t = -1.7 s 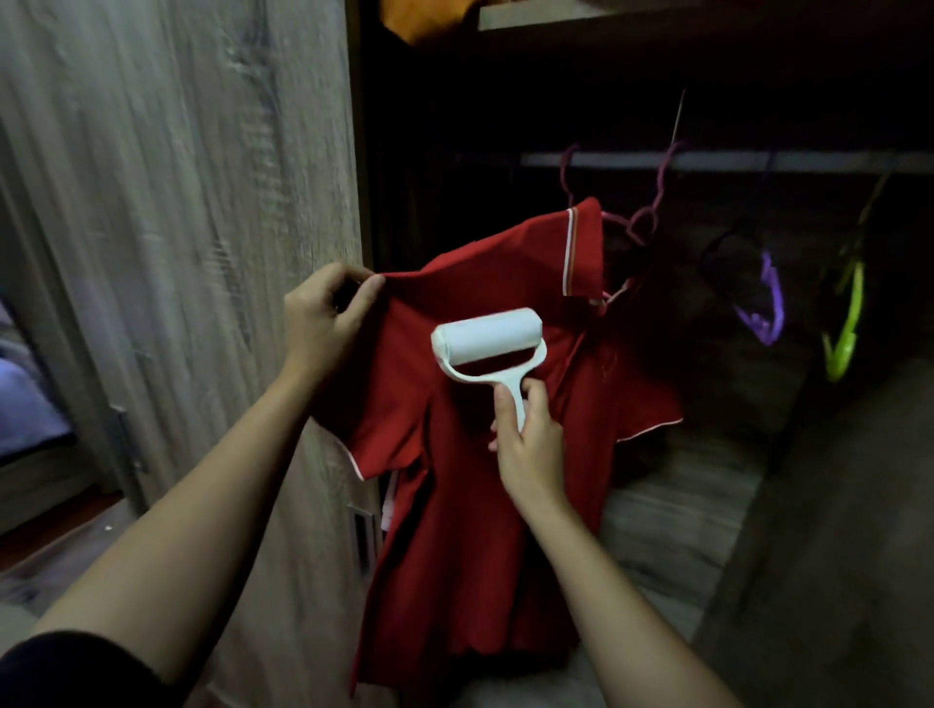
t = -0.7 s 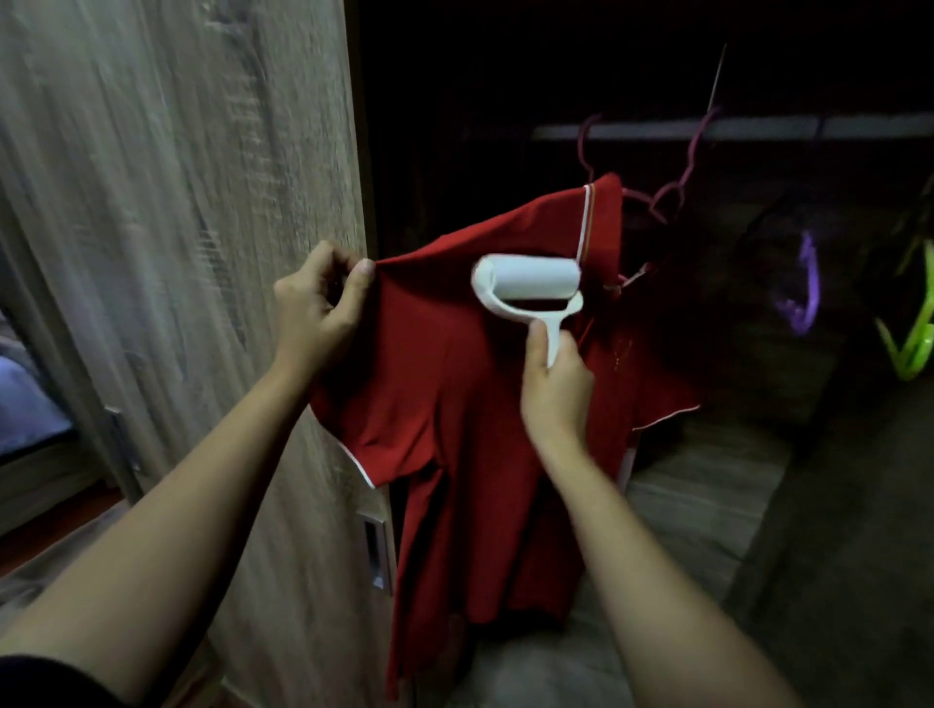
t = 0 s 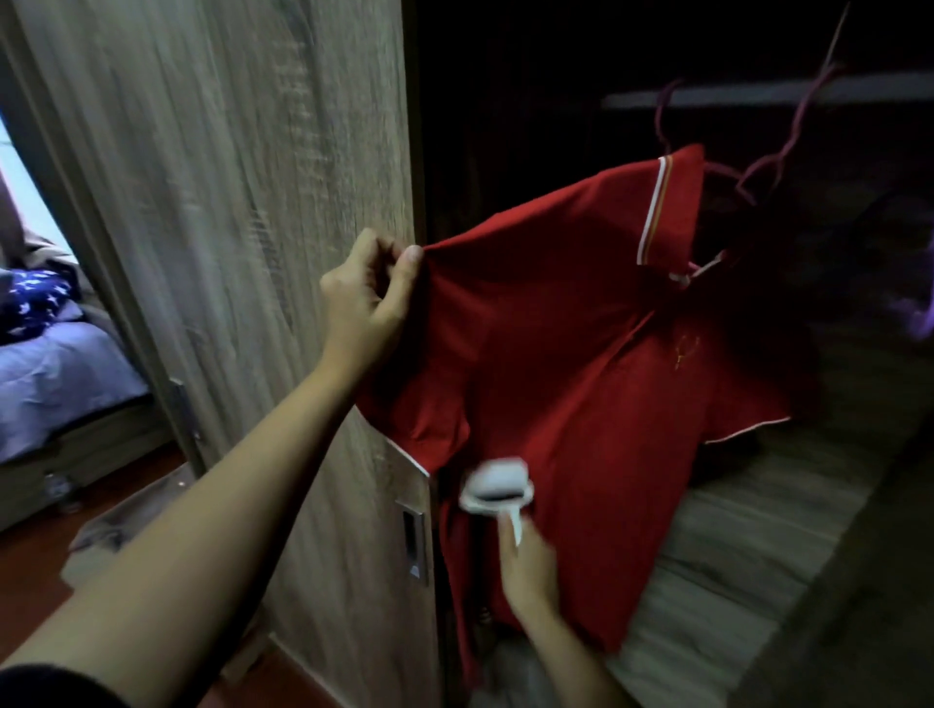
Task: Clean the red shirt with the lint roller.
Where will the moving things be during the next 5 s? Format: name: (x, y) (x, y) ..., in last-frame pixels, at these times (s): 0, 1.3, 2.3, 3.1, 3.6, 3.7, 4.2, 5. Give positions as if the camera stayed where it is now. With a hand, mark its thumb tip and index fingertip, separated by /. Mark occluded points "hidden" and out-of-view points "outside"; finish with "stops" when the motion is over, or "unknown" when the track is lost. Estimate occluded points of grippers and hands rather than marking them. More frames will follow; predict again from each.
white lint roller: (498, 488) (536, 385) (637, 333) (649, 349) (688, 341) (676, 355) (713, 316) (618, 425)
red polo shirt with white trim: (576, 394) (564, 366) (518, 386) (521, 388) (544, 389) (541, 394) (548, 382) (540, 356)
left hand: (405, 247)/(397, 267) (421, 266)/(409, 286) (420, 265)/(411, 283) (471, 284)/(455, 280) (565, 280)/(545, 249) (551, 285)/(548, 258) (506, 247)/(496, 250) (472, 249)/(469, 247)
right hand: (506, 517)/(504, 533) (532, 433)/(521, 457) (652, 358)/(624, 387) (653, 383)/(624, 412) (696, 365)/(662, 398) (665, 392)/(636, 423) (716, 335)/(683, 367) (626, 436)/(622, 461)

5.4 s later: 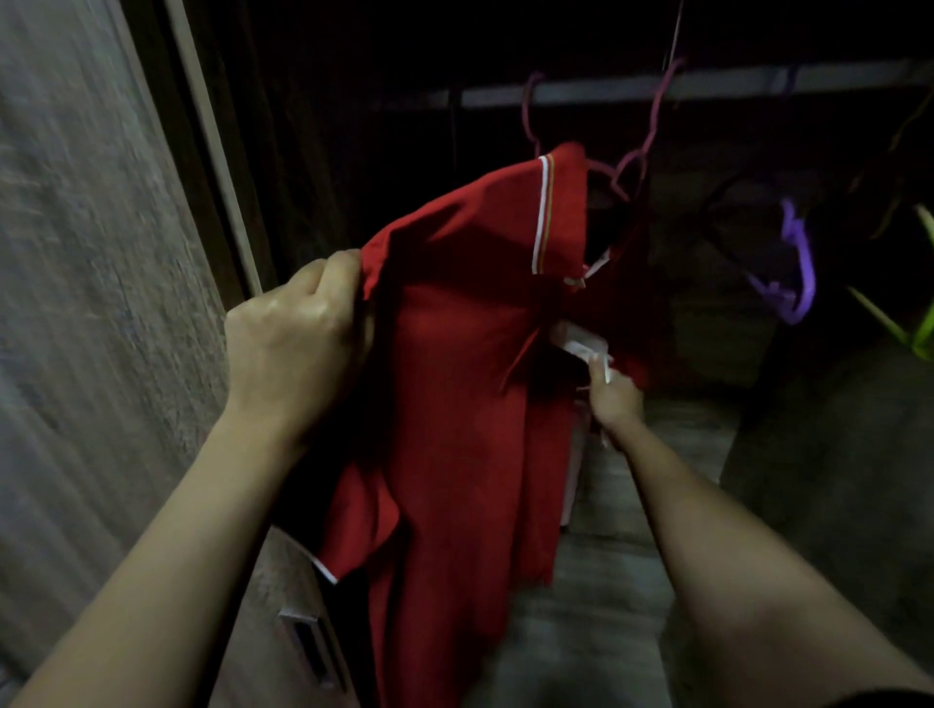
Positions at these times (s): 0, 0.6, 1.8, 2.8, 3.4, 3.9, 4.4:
white lint roller: (582, 346) (510, 448) (443, 522) (553, 528) (792, 596) hidden hidden
red polo shirt with white trim: (467, 409) (476, 393) (486, 403) (502, 416) (625, 422) (677, 289) (677, 289)
left hand: (353, 288)/(341, 285) (357, 287)/(343, 285) (359, 281)/(343, 278) (415, 341)/(393, 339) (619, 513)/(610, 464) outside unknown
right hand: (594, 355)/(587, 384) (520, 453)/(510, 485) (455, 532)/(459, 556) (568, 538)/(568, 557) (778, 602)/(775, 629) unknown

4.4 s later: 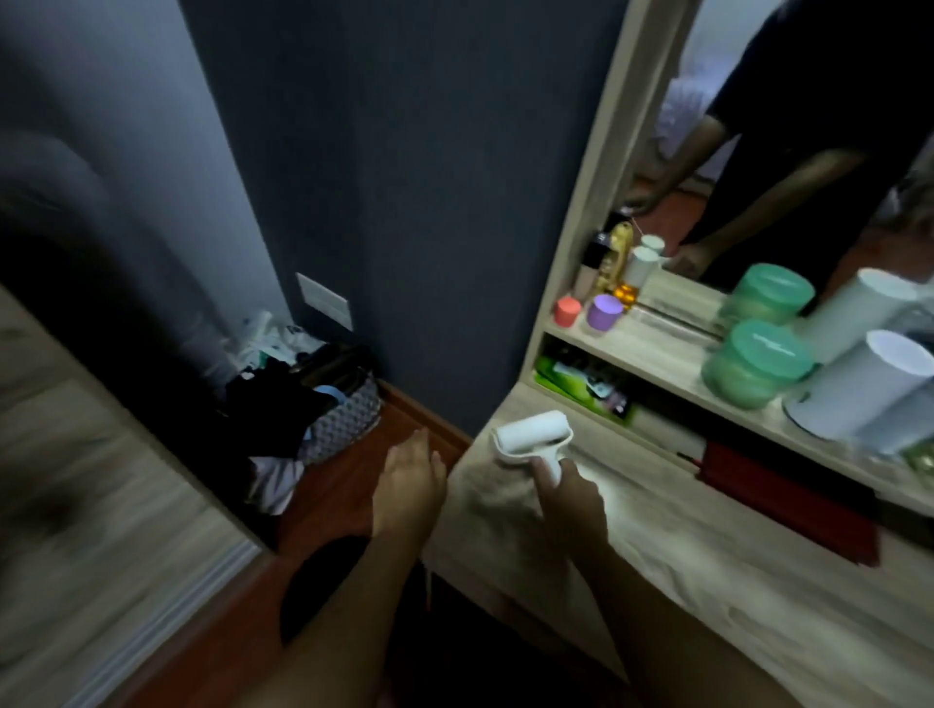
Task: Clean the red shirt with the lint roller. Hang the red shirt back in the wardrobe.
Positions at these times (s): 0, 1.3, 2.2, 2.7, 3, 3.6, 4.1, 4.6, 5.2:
white lint roller: (533, 439) (631, 441) hidden hidden hidden hidden hidden hidden hidden
left hand: (438, 462)/(428, 456) (419, 323)/(395, 291) unknown
right hand: (539, 456)/(550, 467) (487, 324)/(497, 333) unknown

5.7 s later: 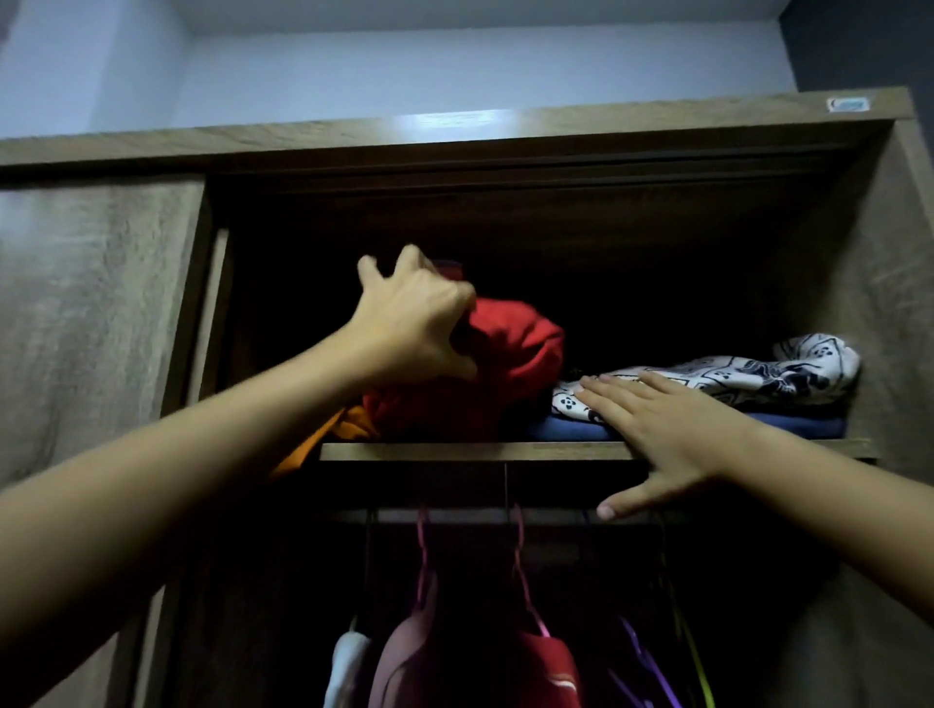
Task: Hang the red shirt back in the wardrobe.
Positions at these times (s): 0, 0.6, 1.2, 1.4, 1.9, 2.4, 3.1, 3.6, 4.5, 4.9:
red polo shirt with yellow trim: (474, 362) (487, 408) hidden hidden hidden hidden hidden hidden hidden outside
left hand: (470, 380)/(451, 323) (474, 419)/(506, 348) outside outside outside outside outside outside outside (685, 649)/(670, 662)
right hand: (602, 515)/(570, 381) (594, 512)/(587, 372) outside/(715, 653) outside outside outside outside outside outside outside

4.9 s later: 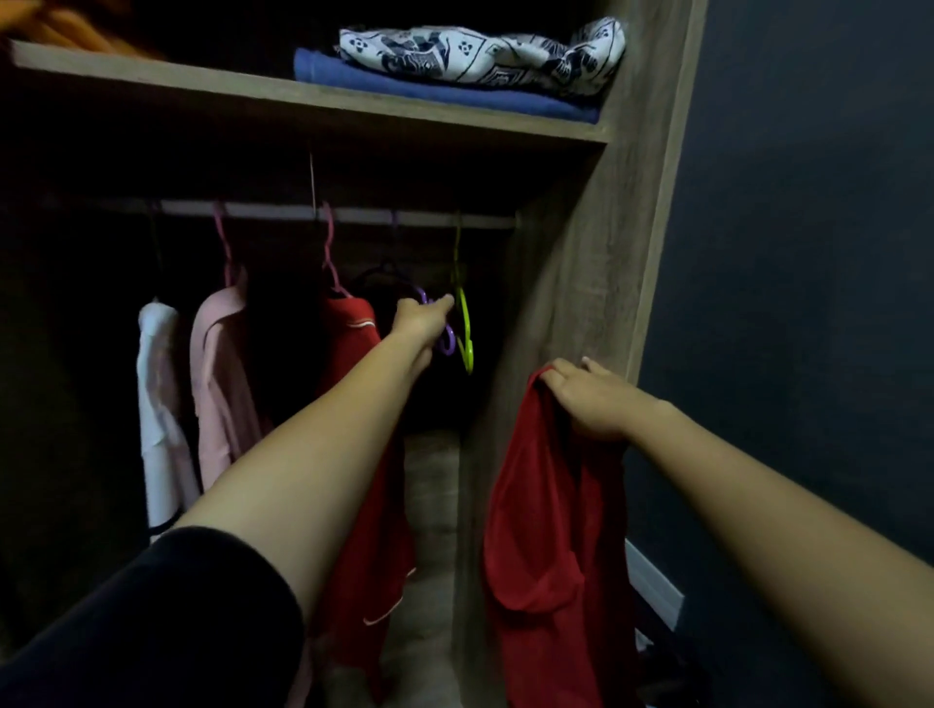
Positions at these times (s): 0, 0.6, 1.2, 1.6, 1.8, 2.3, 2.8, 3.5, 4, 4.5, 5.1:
red polo shirt with yellow trim: (555, 555) (544, 561) (468, 579) (444, 636) outside outside outside outside (269, 700) (264, 681) (276, 647)
purple plastic hanger: (436, 318) (376, 350) (346, 413) (379, 469) (363, 462) (350, 419) (399, 513) (352, 470) (328, 450) (331, 432) (358, 352)
left hand: (451, 299)/(441, 311) (414, 433)/(417, 381) (225, 462)/(245, 480) (287, 488)/(301, 483) (260, 480)/(289, 477) (370, 664)/(378, 604) (322, 568)/(320, 544) (212, 500)/(225, 472) (218, 482)/(232, 448) (204, 482)/(208, 491) (289, 427)/(302, 434)
right hand: (576, 406)/(545, 374) (573, 409)/(541, 374) (529, 392)/(496, 373) (469, 406)/(431, 363) (376, 415)/(383, 393) (369, 373)/(407, 357) (412, 493)/(442, 477) (471, 469)/(458, 477) (484, 444)/(466, 469) (466, 422)/(462, 414) (321, 379)/(322, 390)

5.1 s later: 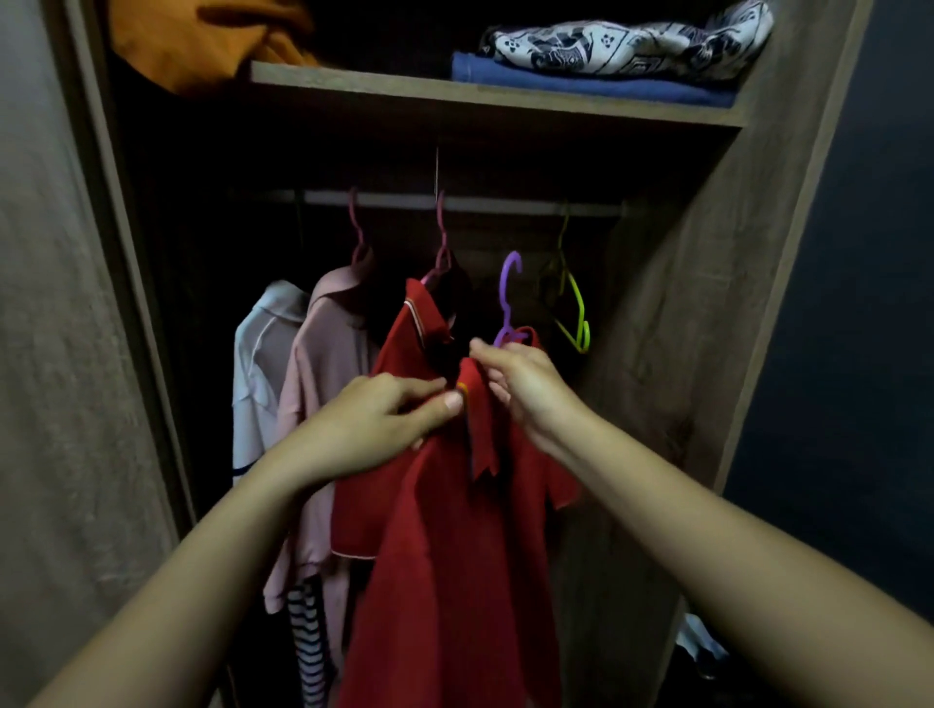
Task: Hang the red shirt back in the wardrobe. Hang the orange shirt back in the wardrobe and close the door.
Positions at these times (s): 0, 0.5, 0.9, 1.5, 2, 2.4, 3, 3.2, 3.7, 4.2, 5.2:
red polo shirt with white trim: (397, 365) (418, 440) (424, 383) (432, 292) stops
red polo shirt with yellow trim: (460, 555) (537, 447) (485, 363) (505, 341) stops
purple plastic hanger: (508, 321) (516, 255) (499, 215) (507, 188) hidden hidden hidden hidden hidden hidden hidden
orange shirt: (204, 41) (204, 41) (204, 41) (204, 41) (270, 39) (288, 45) (338, 33) (382, 181) (480, 542) (486, 553) (585, 533)
left hand: (455, 381)/(456, 391) (417, 324)/(402, 295) (420, 314)/(411, 286) (438, 239)/(407, 262) (284, 26)/(250, 11) (342, 45)/outside (337, 90)/outside (375, 212)/(410, 127) (461, 473)/(493, 436) (502, 406)/(474, 402) (494, 382)/(518, 352)
right hand: (467, 346)/(469, 355) (498, 310)/(497, 291) (476, 257)/(471, 256) (479, 234)/(486, 219) (424, 112)/(444, 57) (431, 129)/(430, 18) (415, 128)/outside (431, 236)/(408, 60) (514, 486)/(535, 466) (583, 407)/(565, 423) (686, 371)/(684, 327)

